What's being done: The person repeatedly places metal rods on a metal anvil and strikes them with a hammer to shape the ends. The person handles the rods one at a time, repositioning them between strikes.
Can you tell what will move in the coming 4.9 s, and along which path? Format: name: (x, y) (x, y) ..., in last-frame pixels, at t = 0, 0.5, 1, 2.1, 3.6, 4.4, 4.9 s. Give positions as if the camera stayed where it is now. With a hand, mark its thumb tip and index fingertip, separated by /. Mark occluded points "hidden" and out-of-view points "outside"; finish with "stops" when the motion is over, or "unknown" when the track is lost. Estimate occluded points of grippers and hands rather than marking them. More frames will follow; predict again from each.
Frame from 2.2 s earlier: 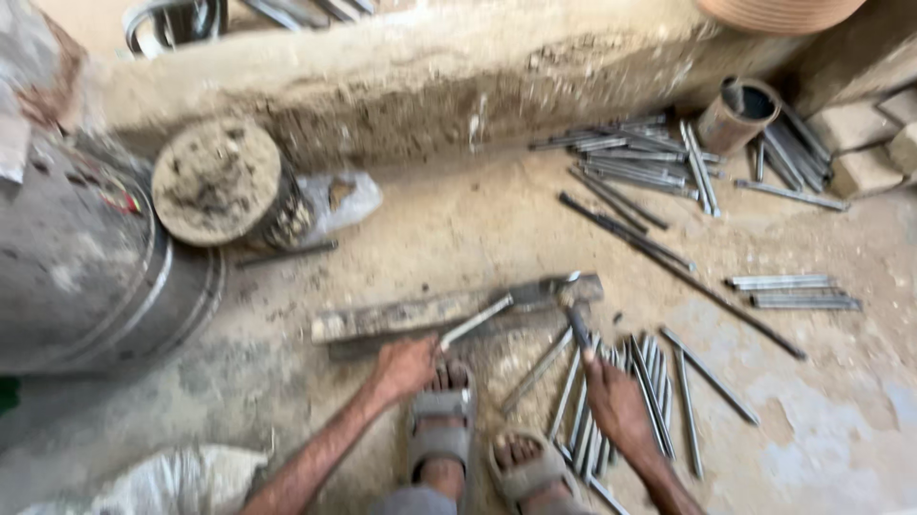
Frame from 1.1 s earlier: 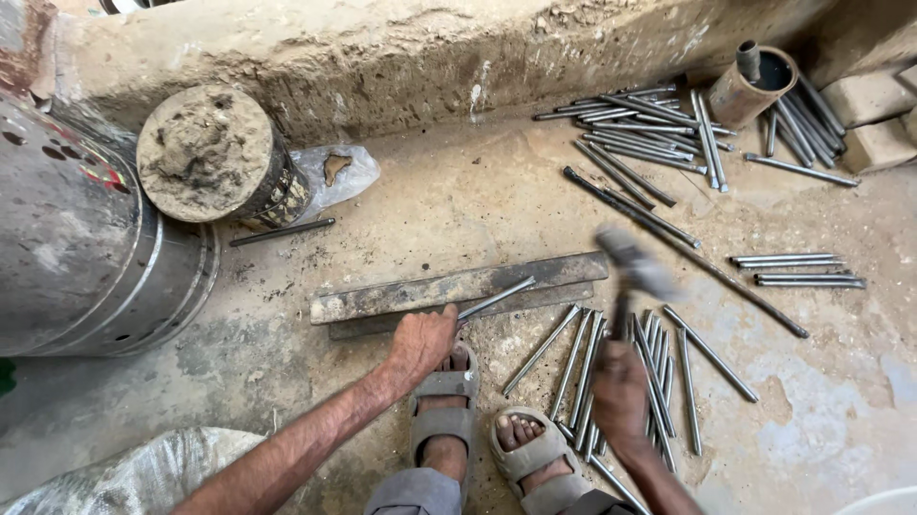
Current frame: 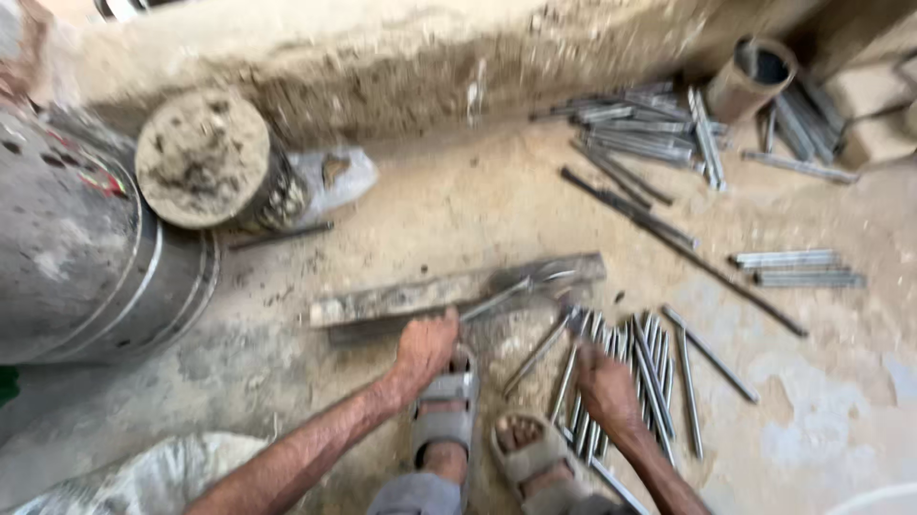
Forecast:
hammer with dark handle: (570, 309) (554, 302) (576, 308) (545, 306) (557, 307) (554, 288) (551, 309)
short steel rod with flattened tip: (487, 303) (482, 303) (478, 315) (471, 301) (480, 293) (472, 294) (482, 338)
left hand: (447, 329)/(443, 321) (445, 327)/(438, 325) (456, 341)/(441, 329) (432, 316)/(428, 312) (440, 309)/(435, 307) (432, 315)/(426, 313) (469, 354)/(466, 351)
right hand: (586, 338)/(586, 347) (582, 326)/(577, 348) (590, 342)/(589, 353) (563, 341)/(564, 354) (573, 337)/(572, 353) (568, 330)/(570, 335) (567, 347)/(566, 360)

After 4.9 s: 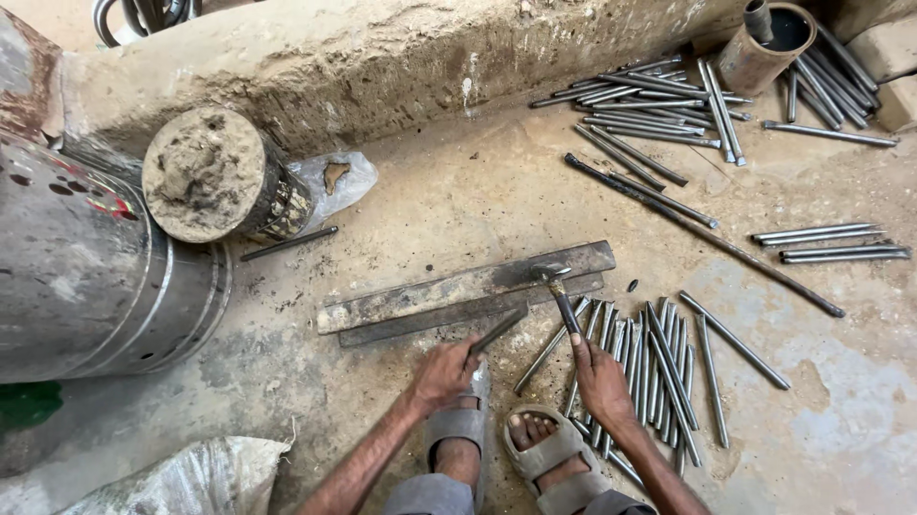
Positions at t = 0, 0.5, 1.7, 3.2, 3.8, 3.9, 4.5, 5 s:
hammer with dark handle: (563, 302) (565, 300) (591, 265) (558, 301) (565, 301) (565, 295) (574, 281) (565, 296)
short steel rod with flattened tip: (493, 335) (497, 356) (491, 294) (482, 340) (485, 301) stops
left hand: (481, 352)/(479, 349) (485, 362)/(475, 362) (454, 315)/(449, 313) (476, 359)/(473, 343) (464, 322)/(447, 321) (462, 321)/(444, 319) (448, 318)/(441, 321) (467, 324)/(455, 326)
right hand: (580, 340)/(581, 353) (582, 340)/(575, 364) (614, 330)/(600, 349) (580, 341)/(593, 344) (585, 341)/(590, 338) (588, 341)/(590, 336) (596, 338)/(587, 336) (584, 332)/(591, 341)

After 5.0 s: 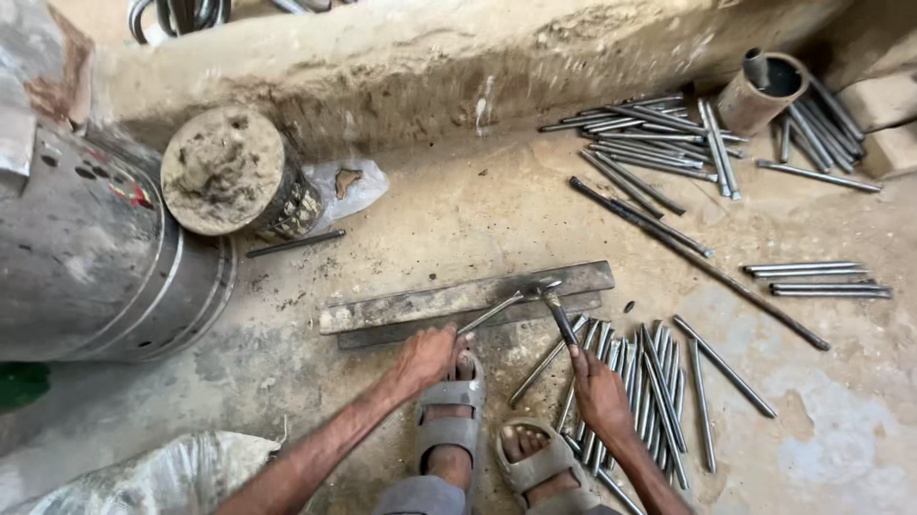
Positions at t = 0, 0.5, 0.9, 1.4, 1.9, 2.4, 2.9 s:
hammer with dark handle: (560, 316) (559, 315) (574, 321) (553, 319) (581, 309) (564, 320) (585, 324)
short steel rod with flattened tip: (484, 318) (491, 328) (499, 315) (493, 320) (502, 313) (498, 318) (505, 306)
left hand: (463, 337)/(450, 339) (472, 358)/(472, 356) (472, 343)/(464, 329) (477, 339)/(471, 347) (479, 340)/(471, 349) (479, 338)/(470, 348) (481, 329)/(468, 319)
right hand: (577, 351)/(583, 362) (577, 354)/(567, 379) (591, 362)/(581, 384) (582, 353)/(577, 357) (600, 347)/(594, 378) (592, 358)/(586, 373) (609, 368)/(600, 398)

